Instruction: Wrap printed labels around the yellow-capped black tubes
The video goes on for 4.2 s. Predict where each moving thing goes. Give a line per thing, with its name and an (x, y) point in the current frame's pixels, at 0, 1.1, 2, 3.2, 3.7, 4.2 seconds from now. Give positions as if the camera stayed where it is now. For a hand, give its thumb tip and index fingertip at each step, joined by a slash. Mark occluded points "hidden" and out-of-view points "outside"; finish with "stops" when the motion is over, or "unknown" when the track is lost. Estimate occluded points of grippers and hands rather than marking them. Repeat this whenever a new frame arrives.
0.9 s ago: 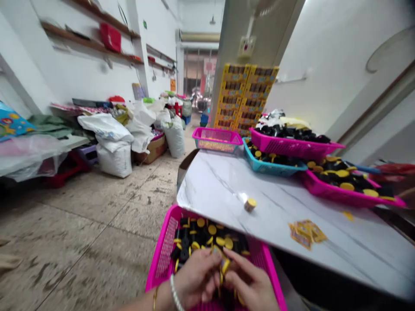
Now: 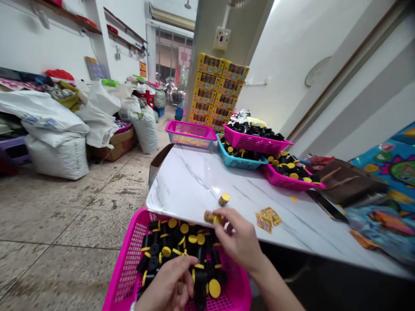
labeled yellow-capped tube: (213, 219) (221, 197) stops
light blue plastic basket: hidden hidden hidden hidden outside (289, 166)
left hand: (192, 251)/(198, 261) (199, 202)/(196, 202) (219, 200)/(225, 191) unknown
right hand: (218, 221)/(213, 214) (217, 204)/(218, 189) (221, 203)/(223, 183) unknown

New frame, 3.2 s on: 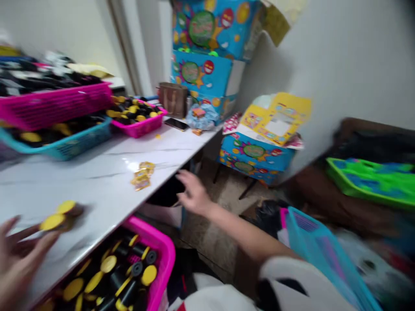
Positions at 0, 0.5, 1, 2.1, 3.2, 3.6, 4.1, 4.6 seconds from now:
labeled yellow-capped tube: (69, 211) (69, 211) (69, 211) outside outside stops
labeled yellow-capped tube: (54, 225) (54, 225) (64, 220) outside outside stops
light blue plastic basket: (327, 259) (216, 181) (126, 117) outside outside stops
yellow printed label: hidden hidden hidden hidden hidden (139, 179) (83, 251) outside

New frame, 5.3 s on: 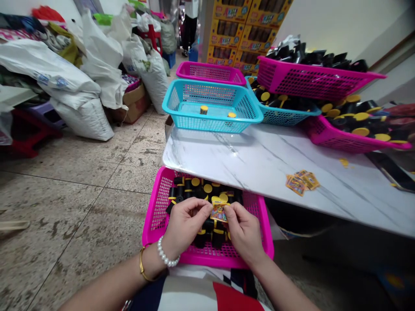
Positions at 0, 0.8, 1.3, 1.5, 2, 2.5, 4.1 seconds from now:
yellow printed label: (220, 212) (208, 212) (197, 206) (197, 202) (208, 202) (208, 205) hidden
yellow-capped black tube: hidden hidden hidden hidden (224, 201) (220, 205) (215, 206)
left hand: (212, 205)/(212, 210) (206, 209)/(203, 214) (196, 204)/(195, 207) (196, 202)/(193, 203) (208, 200)/(201, 201) (205, 199)/(203, 200) unknown
right hand: (226, 207)/(228, 221) (211, 213)/(212, 224) (208, 225)/(203, 219) (214, 226)/(207, 223) (225, 202)/(223, 194) (220, 209)/(224, 201) (209, 192)/(207, 184)

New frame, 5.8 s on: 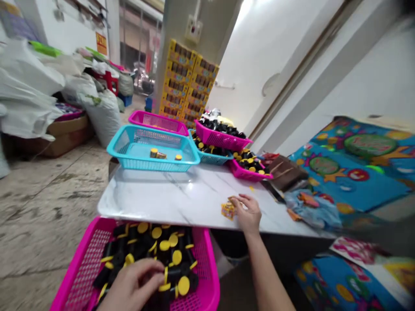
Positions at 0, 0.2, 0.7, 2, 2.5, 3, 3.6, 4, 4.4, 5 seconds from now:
yellow printed label: hidden hidden (161, 248) (160, 209) stops
yellow printed label: (233, 200) (174, 231) (169, 248) (188, 229) (160, 255) (157, 264) (137, 288) (137, 275) (151, 266) (151, 262)
right hand: (231, 199)/(230, 200) (187, 227)/(182, 222) (167, 247)/(168, 245) (194, 229)/(190, 226) (169, 259)/(163, 260) (167, 269)/(158, 272) (154, 282)/(156, 292) (159, 307)/(156, 300) (167, 268)/(166, 251) (167, 254)/(169, 247)

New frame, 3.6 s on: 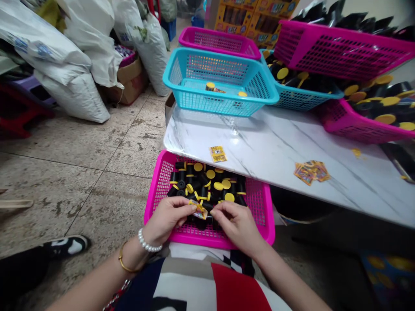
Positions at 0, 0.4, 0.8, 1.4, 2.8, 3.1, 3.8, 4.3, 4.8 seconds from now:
yellow printed label: (199, 210) (198, 201) (210, 200) (210, 197) (210, 198) stops
yellow-capped black tube: hidden hidden (227, 201) (226, 197) (225, 204) (224, 204) (225, 205) (226, 206) (217, 201)
left hand: (199, 206)/(198, 211) (198, 204)/(197, 206) (209, 200)/(207, 204) (210, 193)/(204, 196) (208, 193)/(206, 194) (207, 192)/(206, 194) (211, 194)/(207, 195) (209, 192)/(207, 192) (224, 208)/(219, 200)
right hand: (213, 211)/(214, 218) (215, 226)/(212, 221) (226, 207)/(224, 192) (227, 196)/(227, 190) (222, 206)/(227, 199) (220, 208)/(225, 199) (224, 209)/(229, 200) (221, 209)/(226, 199) (227, 213)/(224, 194)

